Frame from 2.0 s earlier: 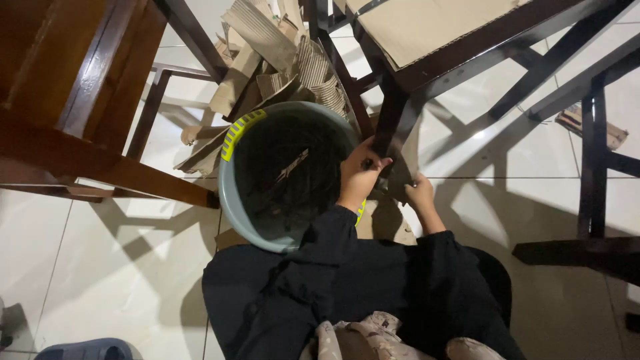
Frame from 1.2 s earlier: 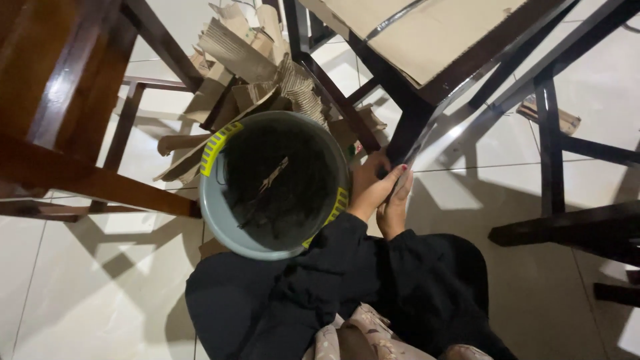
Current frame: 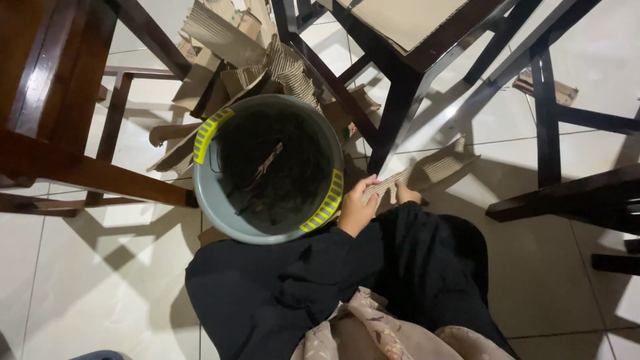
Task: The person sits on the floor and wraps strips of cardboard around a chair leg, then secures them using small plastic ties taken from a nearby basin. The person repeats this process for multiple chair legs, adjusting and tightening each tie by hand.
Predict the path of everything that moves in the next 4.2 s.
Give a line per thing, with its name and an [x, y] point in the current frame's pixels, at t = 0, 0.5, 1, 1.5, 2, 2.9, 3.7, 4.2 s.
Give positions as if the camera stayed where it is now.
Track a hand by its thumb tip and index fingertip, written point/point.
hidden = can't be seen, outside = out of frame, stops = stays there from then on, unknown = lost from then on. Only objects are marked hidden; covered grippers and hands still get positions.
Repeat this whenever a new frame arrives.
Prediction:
brown cardboard strip: [420, 174] [458, 136] [429, 146] [406, 124] [406, 131] [434, 120] [420, 130] [418, 123]
left hand: [376, 195]/[379, 182] [392, 200]/[387, 180] [407, 179]/[405, 170] [386, 149]/[378, 136] [387, 155]/[376, 134] [407, 142]/[407, 133] [394, 184]/[387, 163] [313, 218]/[316, 204]
right hand: [390, 180]/[404, 192] [425, 176]/[451, 172] [403, 182]/[424, 177] [401, 156]/[409, 148] [391, 165]/[409, 143] [424, 156]/[434, 130] [406, 155]/[442, 136] [321, 185]/[318, 173]

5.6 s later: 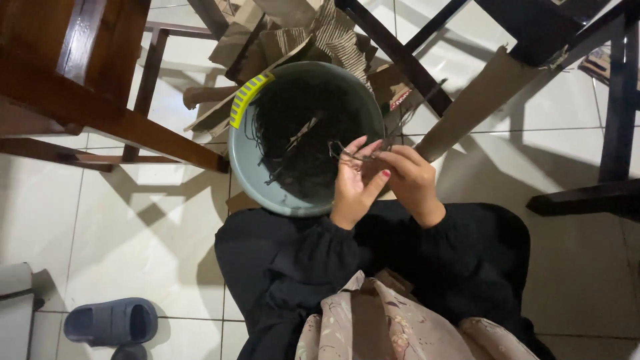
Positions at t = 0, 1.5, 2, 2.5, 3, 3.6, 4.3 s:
thin black plastic tie: [358, 156] [479, 142] [506, 119] [474, 150] [464, 231] [509, 186] [490, 150]
left hand: [389, 172]/[364, 139] [478, 155]/[468, 133] [496, 106]/[485, 106] [433, 163]/[432, 134] [446, 276]/[462, 261] [522, 306]/[536, 281] [440, 229]/[446, 211]
right hand: [385, 157]/[381, 155] [497, 140]/[495, 140] [518, 119]/[512, 122] [510, 152]/[508, 150] [497, 256]/[496, 248] [540, 211]/[539, 204] [511, 172]/[508, 170]

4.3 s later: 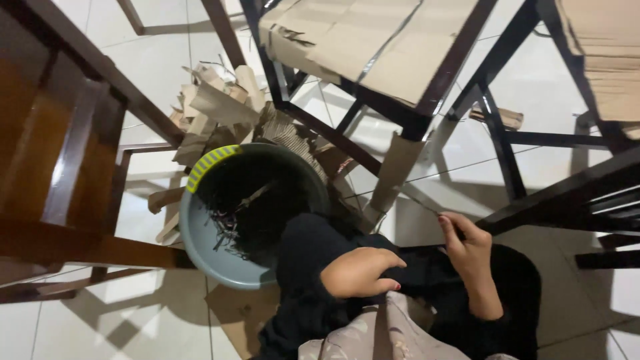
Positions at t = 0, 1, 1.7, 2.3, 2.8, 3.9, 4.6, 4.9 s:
thin black plastic tie: [422, 204] [446, 145] [400, 143] [406, 167] [417, 162] [414, 157] [405, 161] [403, 157]
left hand: [401, 284]/[402, 265] [379, 179]/[383, 176] [373, 135]/[379, 129] [407, 177]/[404, 173] [412, 168]/[422, 159] [411, 158]/[408, 146] [397, 164]/[396, 165] [385, 155]/[390, 159]
right hand: [443, 218]/[440, 217] [463, 159]/[456, 159] [431, 151]/[428, 150] [407, 164]/[419, 171] [419, 170]/[425, 166] [420, 159]/[414, 164] [416, 162]/[412, 165] [422, 156]/[418, 163]

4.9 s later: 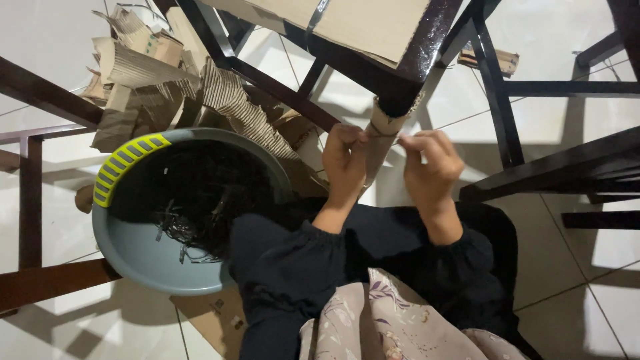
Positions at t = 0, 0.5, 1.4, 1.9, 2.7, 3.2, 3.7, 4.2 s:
thin black plastic tie: [380, 135] [391, 142] [394, 139] [395, 138] [388, 133] [388, 135] [386, 136] [383, 133]
left hand: [357, 133]/[363, 140] [380, 139]/[381, 144] [388, 138]/[395, 133] [388, 138]/[394, 134] [392, 149]/[383, 129] [383, 144]/[381, 139] [385, 138]/[384, 137] [362, 141]/[351, 120]
right hand: [404, 132]/[400, 142] [412, 129]/[411, 130] [398, 136]/[398, 138] [395, 132]/[397, 137] [397, 128]/[389, 133] [394, 136]/[392, 140] [388, 144]/[392, 142] [407, 139]/[416, 127]

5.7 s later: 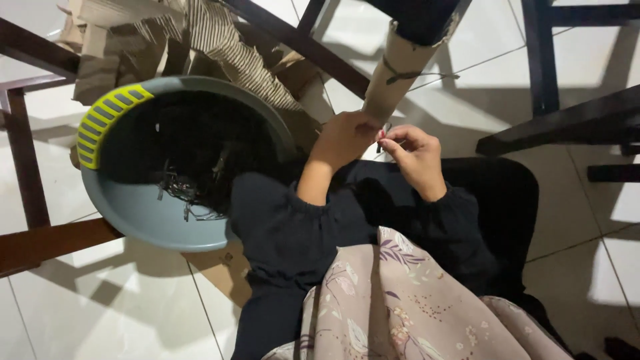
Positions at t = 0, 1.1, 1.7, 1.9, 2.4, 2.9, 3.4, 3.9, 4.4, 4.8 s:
thin black plastic tie: [381, 140] [402, 111] [455, 108] [462, 90] [406, 131] [417, 136] [479, 68] [431, 52] [420, 75] [403, 102]
left hand: [374, 130]/[379, 126] [411, 118]/[409, 112] [432, 153]/[439, 139] [406, 146]/[419, 148] [384, 120]/[392, 128] [386, 126]/[382, 145] [350, 113]/[352, 106] [354, 56]/[348, 26] [354, 98]/[358, 87] [347, 133]/[349, 132]
right hand: [382, 140]/[386, 137] [395, 142]/[406, 129] [451, 119]/[445, 118] [470, 112]/[458, 119] [415, 150]/[412, 144] [442, 135]/[444, 127] [532, 87]/[526, 87] [434, 51]/[433, 55] [418, 75]/[418, 73] [410, 113]/[408, 106]

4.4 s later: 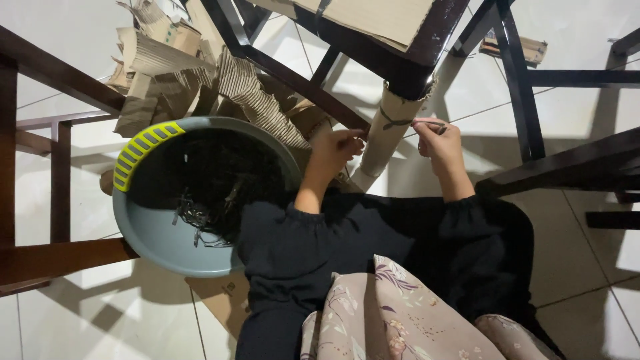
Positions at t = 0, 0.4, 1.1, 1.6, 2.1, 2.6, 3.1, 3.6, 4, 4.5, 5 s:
thin black plastic tie: [416, 123] [402, 146] [390, 162] [389, 156] [385, 160] [383, 163] [381, 162] [376, 164] [377, 162] [379, 160] [379, 157]
left hand: [358, 141]/[361, 131] [351, 171]/[353, 170] [383, 167]/[389, 167] [387, 165]/[396, 156] [381, 155]/[389, 148] [382, 149]/[381, 137] [385, 175]/[386, 152] [368, 167]/[372, 166] [365, 163]/[366, 165] [364, 153]/[371, 155] [352, 147]/[352, 149]
right hand: [415, 123]/[415, 122] [409, 156]/[407, 150] [386, 174]/[383, 176] [393, 162]/[392, 161] [389, 162]/[384, 163] [391, 161]/[382, 163] [385, 165]/[382, 168] [382, 166]/[380, 163] [387, 165]/[387, 164] [386, 169]/[390, 173] [399, 163]/[404, 171]

